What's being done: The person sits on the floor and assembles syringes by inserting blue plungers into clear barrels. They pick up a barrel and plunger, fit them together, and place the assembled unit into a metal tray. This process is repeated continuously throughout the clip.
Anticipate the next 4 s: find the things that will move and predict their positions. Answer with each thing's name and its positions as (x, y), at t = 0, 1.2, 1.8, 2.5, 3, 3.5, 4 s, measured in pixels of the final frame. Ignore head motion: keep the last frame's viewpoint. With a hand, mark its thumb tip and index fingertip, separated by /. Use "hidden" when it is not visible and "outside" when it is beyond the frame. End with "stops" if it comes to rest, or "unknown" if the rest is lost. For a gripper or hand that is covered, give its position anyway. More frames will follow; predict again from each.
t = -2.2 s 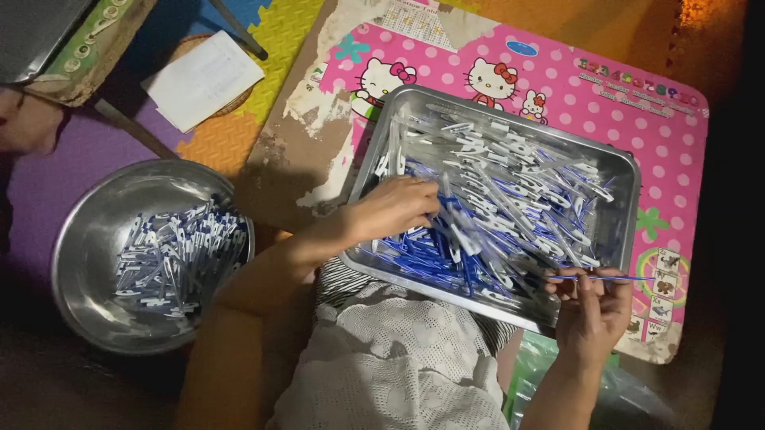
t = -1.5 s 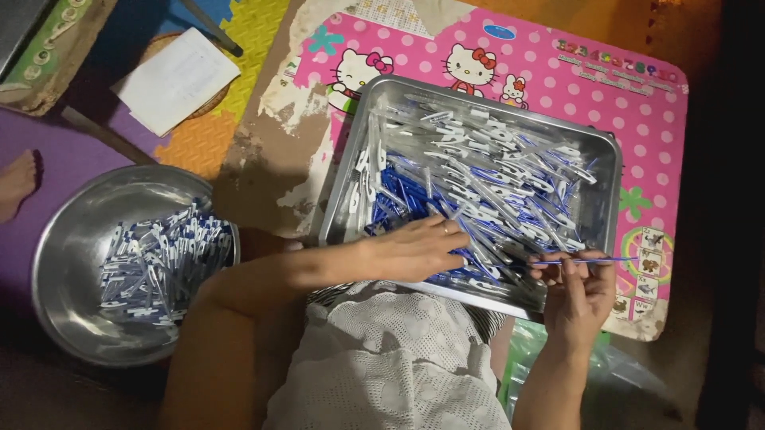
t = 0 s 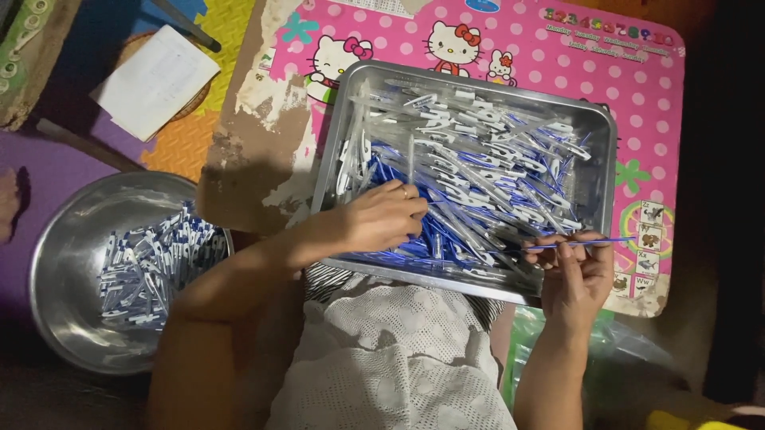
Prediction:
thin blue ink refill: (580, 242) (657, 266) hidden hidden (470, 144) (506, 141) (552, 129)
left hand: (404, 237)/(404, 234) (423, 281)/(443, 247) (353, 189)/(361, 170) (306, 161)/(308, 133) (351, 191)/(361, 192) (377, 185)/(359, 197) (381, 217)/(371, 215)
right hand: (569, 246)/(584, 235) (645, 261)/(660, 261) (552, 233)/(551, 218) (400, 205)/(399, 161) (458, 188)/(460, 148) (485, 184)/(489, 146) (523, 164)/(533, 134)

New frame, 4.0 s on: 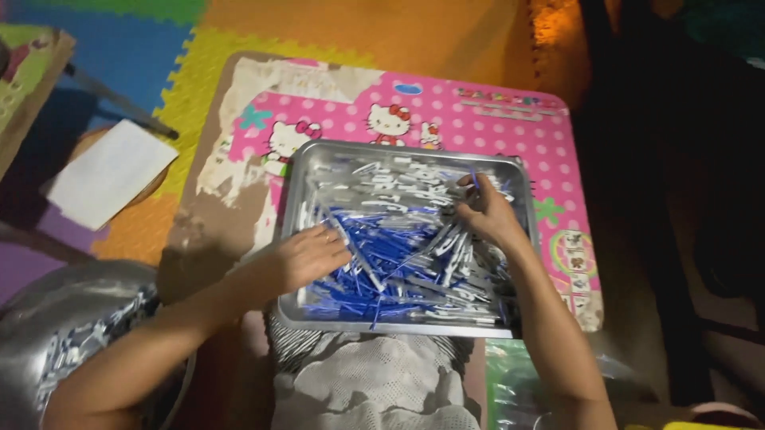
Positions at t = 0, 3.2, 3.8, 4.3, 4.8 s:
thin blue ink refill: (475, 179) hidden hidden hidden (525, 279)
clear pen barrel with white clip: hidden hidden hidden (414, 313) (430, 264)

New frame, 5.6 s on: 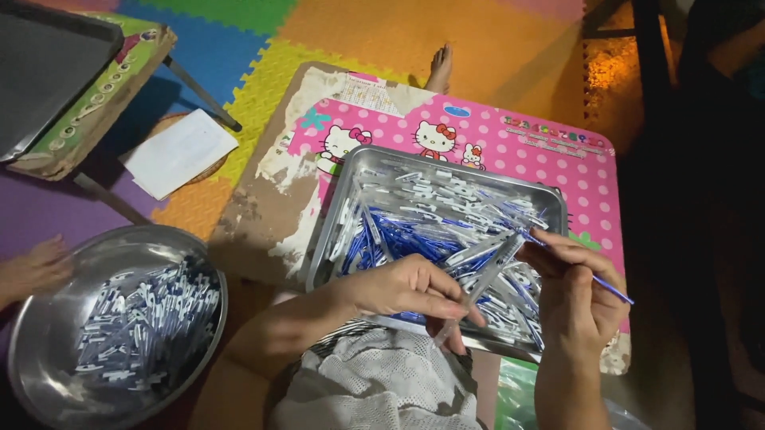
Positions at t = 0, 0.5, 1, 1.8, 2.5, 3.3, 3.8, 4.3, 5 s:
thin blue ink refill: (578, 268) (611, 288) (592, 292) hidden hidden hidden hidden hidden hidden
clear pen barrel with white clip: (479, 288) (480, 278) (471, 299) (395, 315) (389, 294) (328, 230) (341, 231) (365, 249) (427, 272)
blue pen plunger: hidden hidden hidden hidden hidden hidden hidden (421, 225) (451, 248)
left hand: (459, 314)/(482, 324) (440, 314)/(460, 302) (425, 313)/(441, 308) (377, 327)/(382, 323) (376, 317)/(382, 308) (330, 247)/(342, 240) (341, 257)/(352, 248) (359, 273)/(368, 271) (395, 309)/(402, 302)
right hand: (579, 270)/(557, 254) (627, 291)/(600, 278) (580, 293)/(551, 291) (417, 315)/(426, 296) (617, 280)/(647, 322) (394, 287)/(386, 282) (389, 233)/(389, 231) (421, 247)/(419, 231) (448, 284)/(444, 265)

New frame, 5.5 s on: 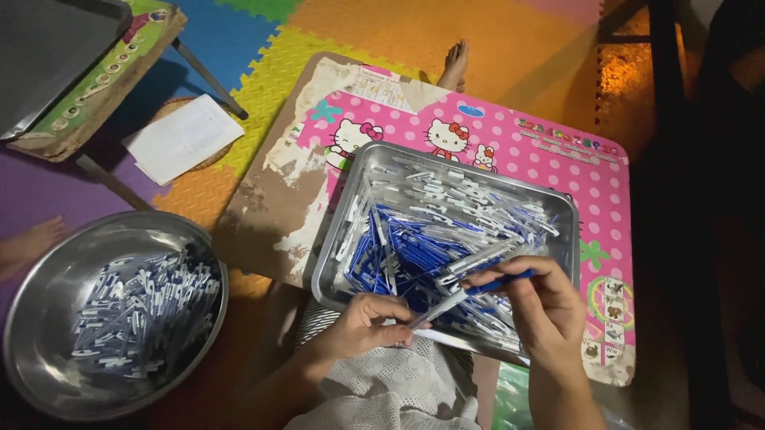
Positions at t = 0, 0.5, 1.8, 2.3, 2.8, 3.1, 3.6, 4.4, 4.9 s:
clear pen barrel with white clip: (434, 312) (444, 317) (458, 325) (458, 326) (462, 322) (464, 322) (464, 317) (444, 302) (454, 302)
blue pen plunger: (498, 282) (494, 287) (503, 280) hidden hidden hidden hidden hidden (490, 268)
left hand: (412, 338)/(422, 328) (416, 345)/(425, 339) (443, 348)/(459, 343) (442, 349)/(456, 345) (445, 346)/(459, 342) (443, 348)/(456, 343) (444, 349)/(456, 344) (430, 326)/(433, 313) (434, 332)/(440, 322)
right hand: (520, 284)/(502, 270) (499, 287)/(480, 282) (513, 282)/(506, 273) (515, 286)/(506, 278) (518, 277)/(506, 269) (519, 280)/(506, 271) (518, 297)/(504, 266) (464, 308)/(449, 275) (514, 284)/(494, 259)

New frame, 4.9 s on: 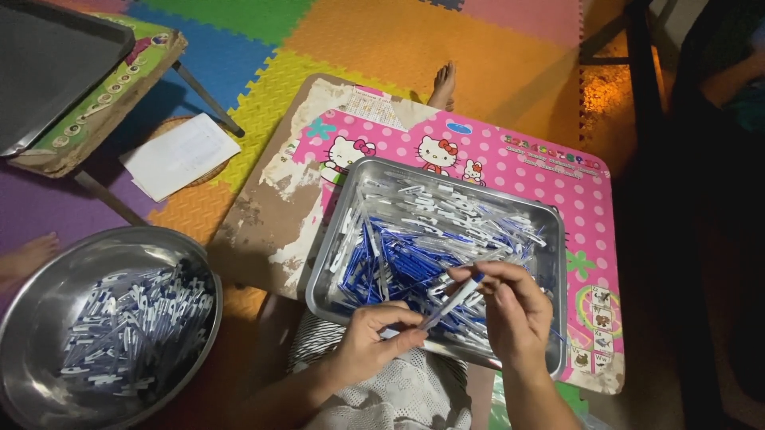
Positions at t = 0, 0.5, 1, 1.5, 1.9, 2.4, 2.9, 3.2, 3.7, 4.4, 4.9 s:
clear pen barrel with white clip: (443, 309) (436, 314) (431, 313) (449, 313) (437, 320) (428, 339) (129, 223) hidden hidden hidden hidden
left hand: (425, 340)/(431, 331) (427, 338)/(428, 330) (414, 336)/(418, 325) (407, 343)/(420, 336) (381, 364)/(406, 337) (376, 379)/(398, 352) (147, 257)/(151, 252) (155, 317)/(141, 336) (374, 266)/(386, 270) (392, 275)/(396, 265) (382, 289)/(381, 282)
right hand: (499, 290)/(480, 267) (446, 321)/(461, 271) (445, 313)/(436, 288) (499, 291)/(485, 286) (492, 289)/(479, 287) (478, 311)/(467, 309) (540, 317)/(532, 301) (567, 329)/(562, 314) (556, 327)/(553, 315) (547, 331)/(544, 319) (429, 323)/(410, 305)

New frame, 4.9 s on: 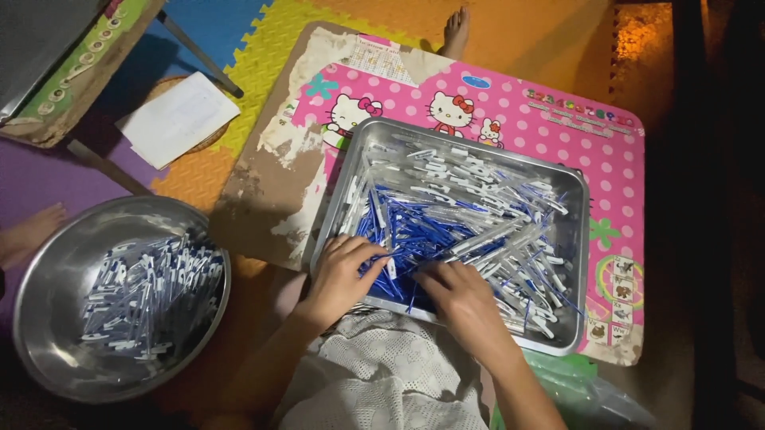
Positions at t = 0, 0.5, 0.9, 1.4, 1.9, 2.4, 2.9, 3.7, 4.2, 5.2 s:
thin blue ink refill: hidden hidden (482, 266) (496, 241) (497, 241) (508, 250) (515, 258) (526, 294) (518, 288) (590, 289)
left hand: (387, 259)/(386, 252) (380, 253)/(384, 245) (388, 262)/(389, 257) (429, 234)/(423, 236) (427, 253)/(420, 254) (409, 244)/(416, 242) (428, 236)/(430, 232) (462, 281)/(458, 268) (467, 286)/(467, 273) (452, 249)/(457, 238)
right hand: (437, 293)/(417, 276) (447, 264)/(447, 258) (493, 258)/(495, 253) (481, 261)/(486, 249) (482, 262)/(485, 248) (491, 261)/(493, 250) (499, 261)/(505, 253) (519, 295)/(521, 286) (503, 291)/(501, 282) (597, 292)/(598, 288)

